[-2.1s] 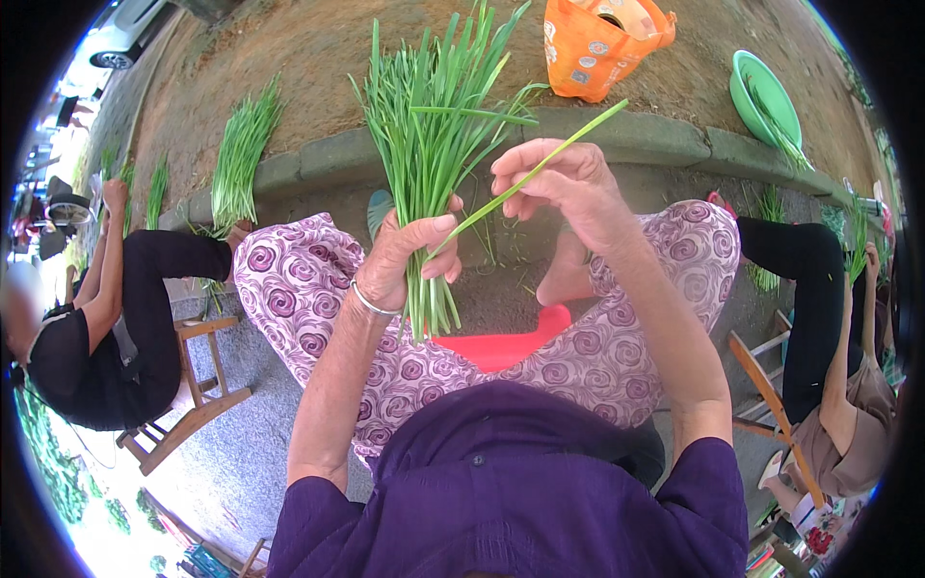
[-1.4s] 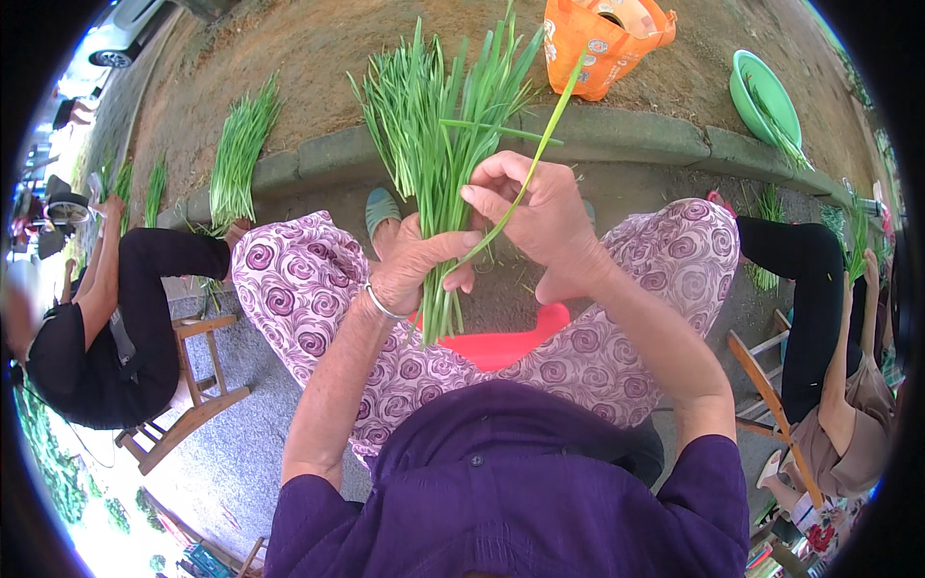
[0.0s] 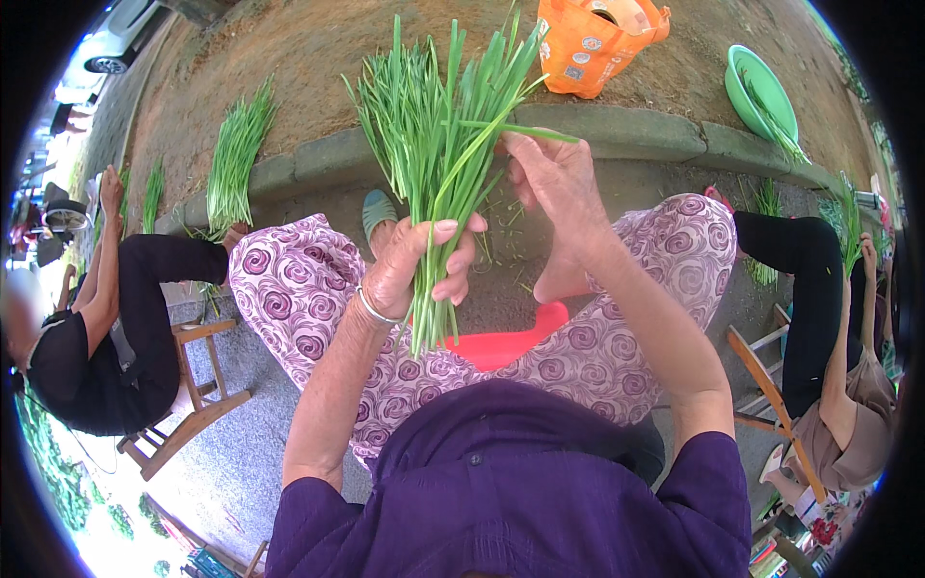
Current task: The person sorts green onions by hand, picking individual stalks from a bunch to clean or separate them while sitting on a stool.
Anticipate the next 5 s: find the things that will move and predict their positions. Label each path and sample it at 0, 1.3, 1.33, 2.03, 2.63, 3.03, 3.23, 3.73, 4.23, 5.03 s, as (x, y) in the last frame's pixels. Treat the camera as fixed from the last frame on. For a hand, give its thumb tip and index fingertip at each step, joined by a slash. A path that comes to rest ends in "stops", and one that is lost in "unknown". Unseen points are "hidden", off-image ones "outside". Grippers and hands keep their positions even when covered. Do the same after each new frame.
bunch of green onions: (445, 191) (450, 194) (451, 194) (447, 191) (435, 186) (433, 189) (423, 187) (420, 182) (415, 178) (427, 182)
single yellowish green onion stalk: (477, 144) (471, 159) (472, 159) (468, 158) (457, 156) (465, 160) (454, 161) (453, 151) (456, 153) (487, 149)
left hand: (450, 221)/(481, 227) (443, 224)/(474, 235) (444, 225)/(475, 235) (447, 223)/(480, 231) (445, 215)/(466, 216) (450, 222)/(462, 216) (448, 222)/(459, 217) (443, 218)/(454, 208) (432, 217)/(443, 210) (438, 229)/(451, 224)
right hand: (507, 138)/(497, 155) (546, 110)/(534, 124) (542, 111)/(530, 128) (569, 98)/(552, 109) (604, 93)/(575, 91) (605, 96)/(577, 90) (600, 96)/(574, 93) (598, 94)/(577, 87) (682, 73)/(676, 61) (565, 89)/(546, 82)

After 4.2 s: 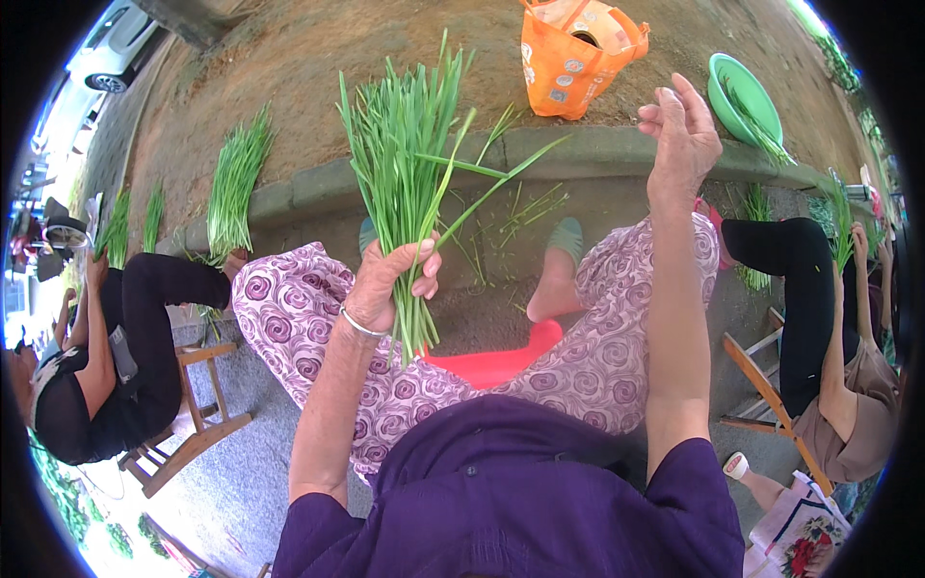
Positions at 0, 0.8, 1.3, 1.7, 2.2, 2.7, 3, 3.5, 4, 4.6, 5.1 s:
bunch of green onions: (406, 207) (418, 211) (426, 214) (437, 218) (434, 218) (450, 226) (457, 227) (453, 227) (450, 227) (434, 227) (432, 223)
single yellowish green onion stalk: (444, 182) (473, 178) (482, 184) (498, 201) (489, 196) (508, 219) (517, 228) (511, 227) (511, 228) (503, 230) (500, 236)
left hand: (423, 244)/(434, 237) (429, 254)/(441, 250) (426, 264)/(442, 259) (437, 273)/(452, 269) (429, 271)/(445, 267) (449, 279)/(458, 278) (456, 284)/(461, 281) (454, 283)/(460, 280) (451, 280)/(458, 278) (442, 270)/(447, 271) (442, 271)/(442, 279)
right hand: (656, 91)/(651, 79) (545, 115)/(528, 108) (567, 90)/(552, 89) (550, 83)/(539, 94) (575, 79)/(564, 83) (633, 66)/(619, 58) (589, 85)/(582, 102) (585, 98)/(583, 113) (587, 101)/(583, 113) (591, 130)/(592, 135) (590, 130)/(593, 131)

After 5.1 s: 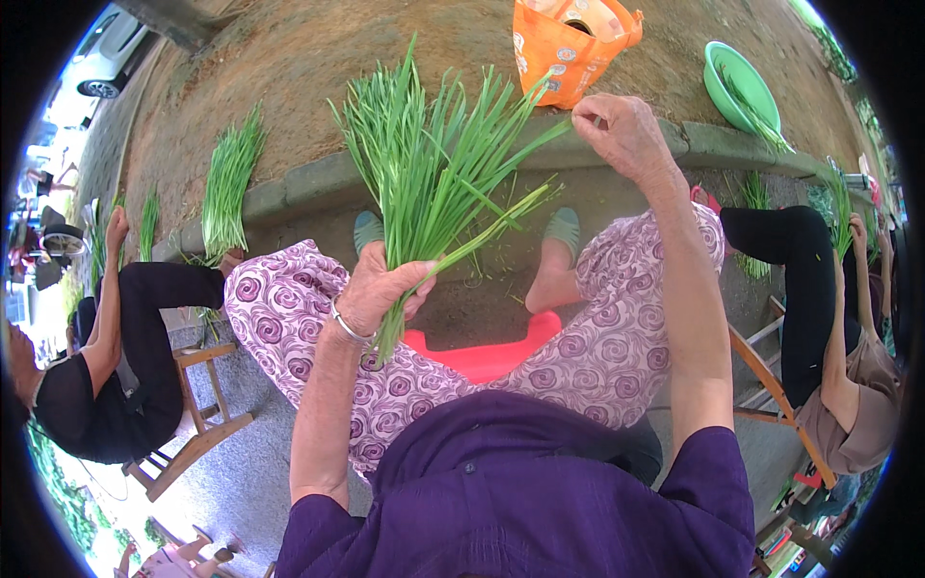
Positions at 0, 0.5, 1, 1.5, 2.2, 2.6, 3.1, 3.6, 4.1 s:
bunch of green onions: (422, 217) (439, 212) (438, 213) (454, 220) (462, 223) (462, 223) (474, 228) stops
single yellowish green onion stalk: (491, 228) (498, 261) (497, 259) (503, 277) (507, 288) (507, 289) (508, 300) (508, 301) (495, 290)
left hand: (433, 266)/(433, 274) (447, 268)/(448, 266) (446, 269)/(447, 266) (454, 278)/(454, 272) (459, 280)/(462, 275) (458, 279)/(462, 281) (462, 285)/(465, 285) (457, 296)/(460, 283) (453, 282)/(447, 277)
right hand: (582, 117)/(586, 118) (583, 108)/(586, 113) (618, 104)/(619, 114) (599, 76)/(582, 69) (556, 129)/(544, 120) (569, 122)/(565, 117) (553, 88)/(569, 110) (558, 93)/(561, 107) (588, 112)/(585, 115)

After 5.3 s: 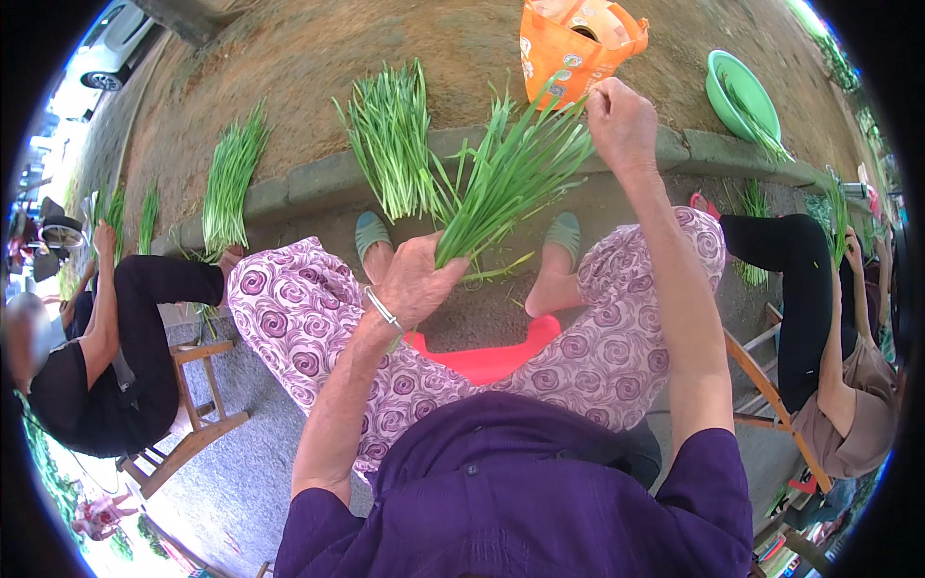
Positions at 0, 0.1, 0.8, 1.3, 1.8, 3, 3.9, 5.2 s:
bunch of green onions: (488, 205) (487, 206) (417, 189) (391, 183) (392, 191) (394, 197) (412, 195) (391, 198)
single yellowish green onion stalk: (499, 272) (497, 272) (499, 223) (474, 166) (440, 165) (462, 181) (460, 178) (481, 171)
left hand: (467, 257)/(465, 257) (466, 257)/(462, 257) (436, 235)/(442, 231) (404, 214)/(421, 210) (415, 207)/(426, 205) (420, 209)/(424, 206) (439, 218)/(444, 204) (412, 200)/(419, 204)
right hand: (597, 91)/(600, 101) (606, 89)/(605, 102) (583, 149)/(589, 163) (587, 146)/(585, 147) (452, 209)/(447, 214) (455, 200)/(457, 212) (456, 199)/(456, 208) (467, 188)/(463, 198)

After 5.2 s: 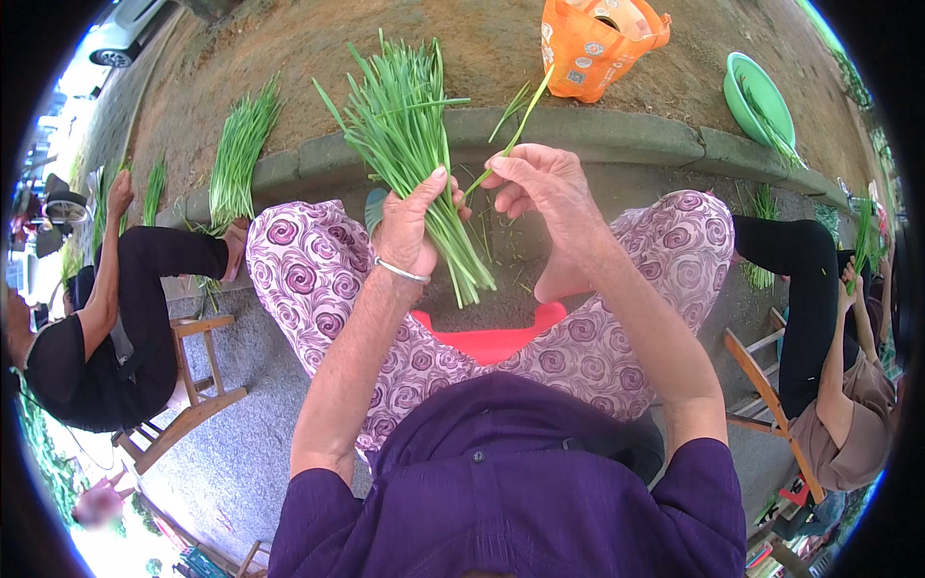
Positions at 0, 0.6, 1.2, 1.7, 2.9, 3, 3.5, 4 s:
bunch of green onions: (418, 166) (398, 170) (366, 172) (360, 173) (458, 160) (464, 163) (455, 163) (461, 158)
single yellowish green onion stalk: (512, 144) (517, 144) (536, 137) (629, 104) hidden hidden hidden hidden
left hand: (439, 169)/(445, 175) (415, 161)/(419, 164) (379, 154)/(383, 159) (367, 154)/(373, 153) (477, 193)/(483, 187) stops
right hand: (498, 160)/(492, 170) (502, 159)/(494, 169) (527, 146)/(515, 155) (636, 102)/(626, 111) (517, 145)/(504, 157) (517, 146)/(508, 157) (526, 146)/(524, 151) (526, 152)/(524, 155)

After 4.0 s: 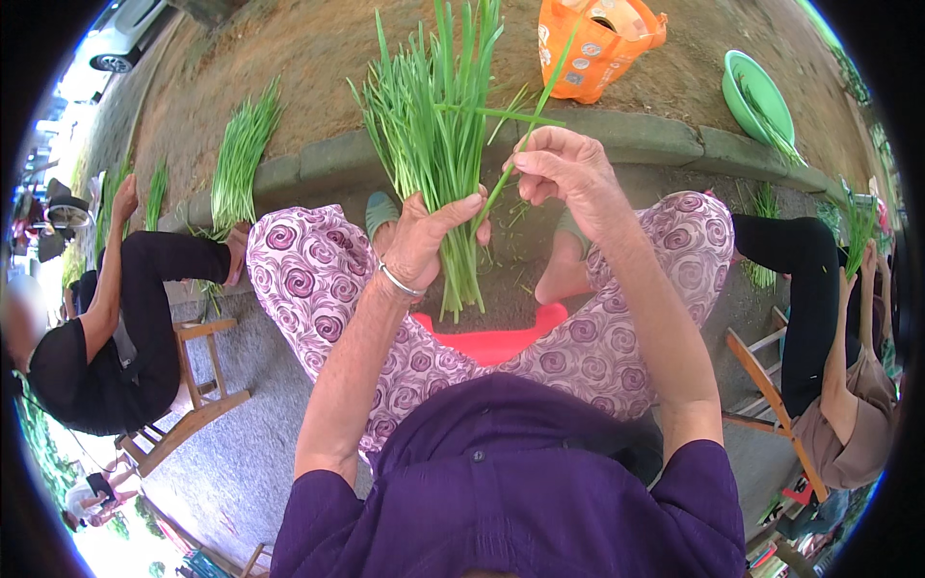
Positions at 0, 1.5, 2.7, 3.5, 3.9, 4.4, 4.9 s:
bunch of green onions: (458, 162) (492, 191) (448, 178) (450, 181) (451, 182) (458, 184) (445, 187)
left hand: (477, 199)/(482, 194) (499, 244)/(503, 239) (456, 205)/(468, 207) unknown
right hand: (522, 154)/(520, 158) (642, 93)/(625, 76) (686, 100)/(676, 83) (652, 101)/(638, 92) (600, 113)/(588, 121) (615, 95)/(609, 94) (624, 115)/(615, 109)

